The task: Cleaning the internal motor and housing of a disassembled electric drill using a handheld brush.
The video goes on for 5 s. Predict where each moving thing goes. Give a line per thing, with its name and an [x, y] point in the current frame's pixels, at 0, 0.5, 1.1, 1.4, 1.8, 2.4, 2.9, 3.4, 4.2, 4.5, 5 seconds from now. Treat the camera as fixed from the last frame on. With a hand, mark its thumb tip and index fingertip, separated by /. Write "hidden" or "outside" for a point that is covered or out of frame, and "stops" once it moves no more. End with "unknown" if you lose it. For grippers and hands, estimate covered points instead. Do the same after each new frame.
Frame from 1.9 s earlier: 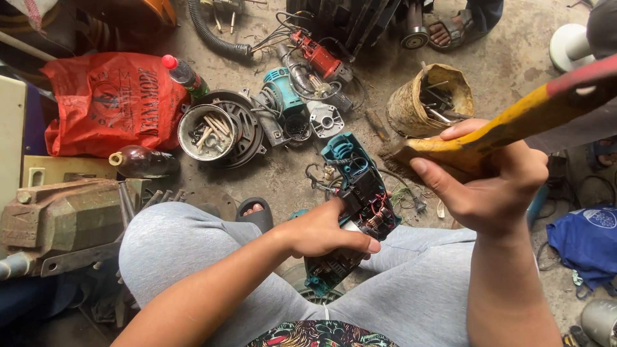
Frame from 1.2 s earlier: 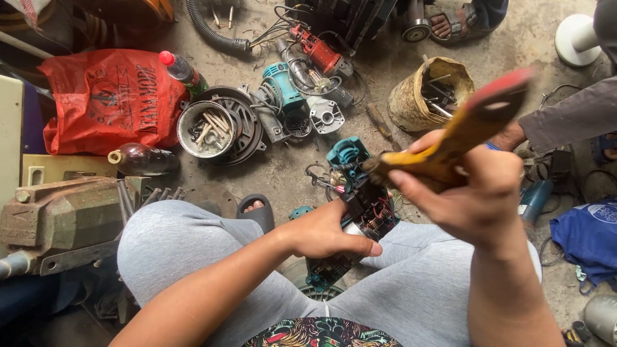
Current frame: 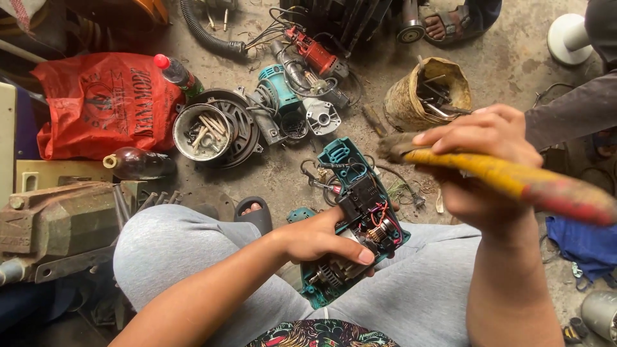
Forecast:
teal electric drill with exposed motor: [359, 226] [353, 226] [321, 167] [293, 150] [296, 150] [292, 153] [290, 152] [306, 159] [314, 161] [311, 160] [308, 155]
yellow brush with red handle tip: [482, 169] [463, 175] [483, 128] [430, 155] [449, 150] [460, 144] [433, 148] [427, 142] [384, 152] [371, 149] [367, 189]
left hand: [363, 258]/[390, 215] [356, 258]/[384, 241] [291, 133]/[354, 130] [246, 121]/[311, 101] [253, 125]/[300, 90] [274, 145]/[291, 90] [290, 155]/[288, 91] [308, 153]/[341, 130] [324, 154]/[330, 130] [317, 149]/[326, 128] [311, 139]/[328, 139]
right hand: [413, 152]/[430, 155] [407, 179]/[416, 170] [426, 148]/[455, 120] [382, 186]/[394, 155] [398, 197]/[408, 164] [399, 172]/[422, 141] [383, 184]/[398, 148] [394, 188]/[398, 149] [367, 177]/[374, 152] [364, 174]/[375, 159] [365, 199]/[361, 173]

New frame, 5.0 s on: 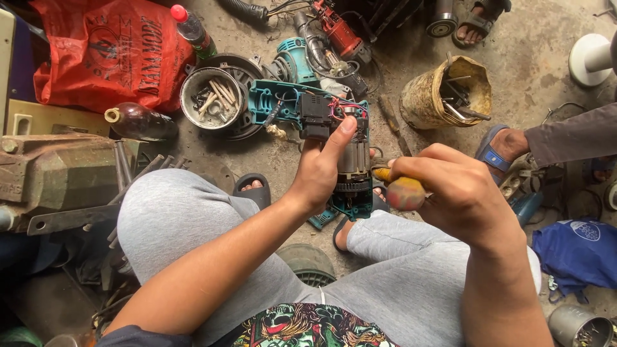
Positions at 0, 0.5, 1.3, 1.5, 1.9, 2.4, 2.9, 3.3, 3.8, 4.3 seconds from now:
teal electric drill with exposed motor: [339, 141] [337, 137] [342, 141] [341, 143] [338, 141] [344, 146] [350, 149] [352, 149] [355, 155] [354, 158]
yellow brush with red handle tip: [397, 185] [444, 165] [444, 158] [457, 153] [482, 161] [504, 147] [511, 141] stops
left hand: [347, 124]/[361, 127] [339, 115]/[366, 131] [340, 117]/[373, 135] [333, 116]/[377, 124] [324, 111]/[374, 117] [327, 115]/[374, 115] [362, 164]/[389, 130] [360, 169]/[391, 134] [369, 190]/[395, 136] [371, 201]/[394, 133]
right hand: [391, 195]/[395, 168] [412, 176]/[428, 154] [425, 182]/[428, 158] [434, 170]/[445, 150] [417, 175]/[439, 158] [436, 158]/[482, 133] [438, 148]/[485, 125] [437, 148]/[478, 125] [443, 149]/[492, 124] [442, 149]/[491, 126]

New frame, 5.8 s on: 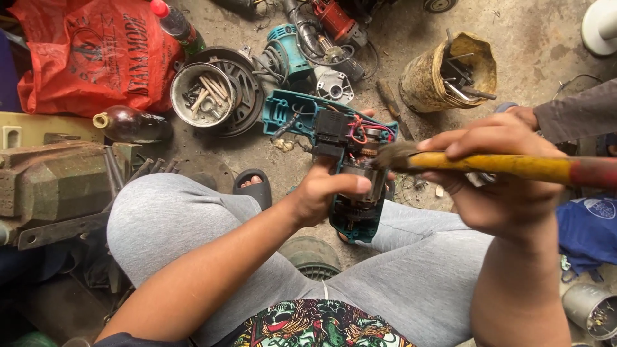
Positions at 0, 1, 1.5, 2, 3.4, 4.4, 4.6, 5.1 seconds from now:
teal electric drill with exposed motor: [349, 159] [353, 161] [357, 172] [346, 167] [347, 171] stops
yellow brush with red handle tip: [492, 165] [474, 167] [542, 151] [491, 170] [421, 158] [423, 161] [420, 160] [432, 157]
left hand: [363, 185]/[372, 117] [331, 134]/[389, 149] [348, 163]/[388, 132] [336, 137]/[378, 124] [358, 183]/[377, 117] [362, 191]/[380, 125] stops
right hand: [420, 167]/[455, 153] [413, 145]/[431, 143] [492, 148]/[528, 135] [434, 153]/[453, 148] [389, 161]/[388, 150] [393, 164]/[387, 154] [386, 164]/[386, 155] [390, 160]/[395, 137]

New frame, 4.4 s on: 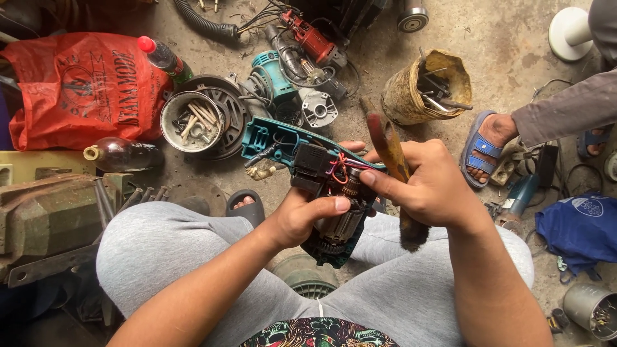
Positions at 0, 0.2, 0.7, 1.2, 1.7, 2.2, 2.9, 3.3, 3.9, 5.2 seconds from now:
teal electric drill with exposed motor: [330, 193] [327, 191] [330, 189] [330, 192] [334, 187] [335, 189] [349, 205] [348, 207] [347, 188] [370, 173]
yellow brush with red handle tip: [398, 173] [395, 173] [405, 169] [399, 172] [402, 171] [410, 178] [413, 175] [416, 174] [417, 170] [459, 134]
left hand: [340, 208]/[355, 142] [337, 208]/[354, 138] [338, 210]/[355, 142] [319, 187]/[359, 142] [305, 155]/[352, 135] [286, 164]/[339, 119] [323, 192]/[378, 188] [315, 203]/[307, 215] [321, 193]/[350, 170] [377, 215]/[356, 148]
right hand: [369, 178]/[364, 169] [362, 179]/[363, 169] [366, 175]/[369, 152] [367, 176]/[368, 161] [369, 170]/[365, 152] [379, 172]/[371, 159] [385, 160]/[378, 172] [385, 161]/[381, 176] [386, 158]/[382, 164] [406, 159]/[423, 127]

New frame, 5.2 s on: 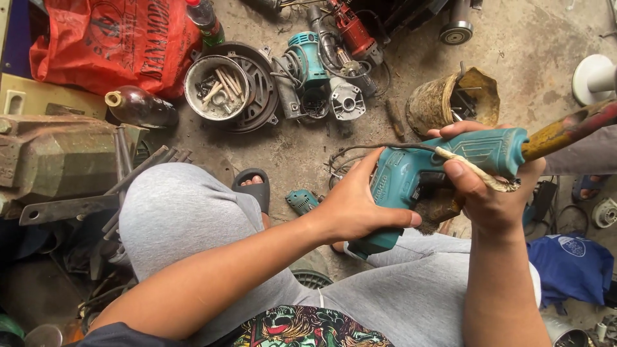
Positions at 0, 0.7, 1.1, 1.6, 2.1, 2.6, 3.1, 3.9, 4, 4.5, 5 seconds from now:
teal electric drill with exposed motor: [410, 178] [407, 183] [409, 183] [408, 186] [407, 192] [409, 192] [404, 195] [411, 195] [411, 195] [405, 197] [401, 209]
yellow brush with red handle tip: [516, 159] [517, 171] [514, 172] [508, 177] [504, 178] [505, 178] [489, 173] [492, 170] [493, 168] [488, 170] [496, 164]
left hand: [412, 221]/[394, 150] [404, 221]/[384, 149] [405, 220]/[385, 151] [400, 201]/[399, 163] [391, 195]/[406, 175] [403, 200]/[409, 171] [389, 191]/[411, 188] [395, 198]/[409, 169] [394, 198]/[410, 169] [390, 196]/[405, 166] [389, 191]/[428, 213]
right hand: [452, 172]/[478, 144] [428, 195]/[470, 141] [429, 193]/[462, 146] [421, 200]/[475, 151] [421, 194]/[476, 152] [425, 195]/[473, 151] [415, 192]/[475, 177] [420, 191]/[484, 170] [420, 191]/[482, 171] [418, 193]/[479, 173] [440, 183]/[485, 168]

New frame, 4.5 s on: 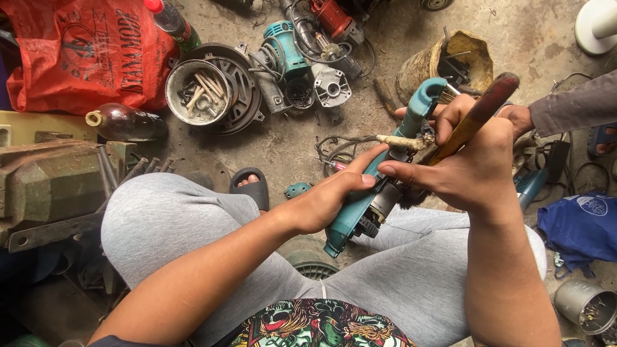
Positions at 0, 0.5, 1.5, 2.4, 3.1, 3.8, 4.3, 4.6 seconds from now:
teal electric drill with exposed motor: [381, 178] [378, 191] [377, 196] [376, 199] [378, 197] [377, 199] [374, 190] [374, 194]
yellow brush with red handle tip: [457, 138] [467, 131] [460, 135] [457, 136] [454, 136] [447, 139] [518, 133] [511, 214]
left hand: [363, 179]/[383, 147] [364, 174]/[409, 191] [376, 190]/[408, 191] [369, 190]/[405, 199] [363, 188]/[403, 183] [369, 191]/[405, 202] [367, 166]/[412, 200] [369, 163]/[411, 205]
right hand: [391, 172]/[447, 142] [413, 159]/[456, 136] [405, 165]/[452, 141] [404, 168]/[449, 144] [394, 169]/[445, 144] [391, 167]/[437, 144] [526, 97]/[512, 108] [446, 204]/[468, 216]

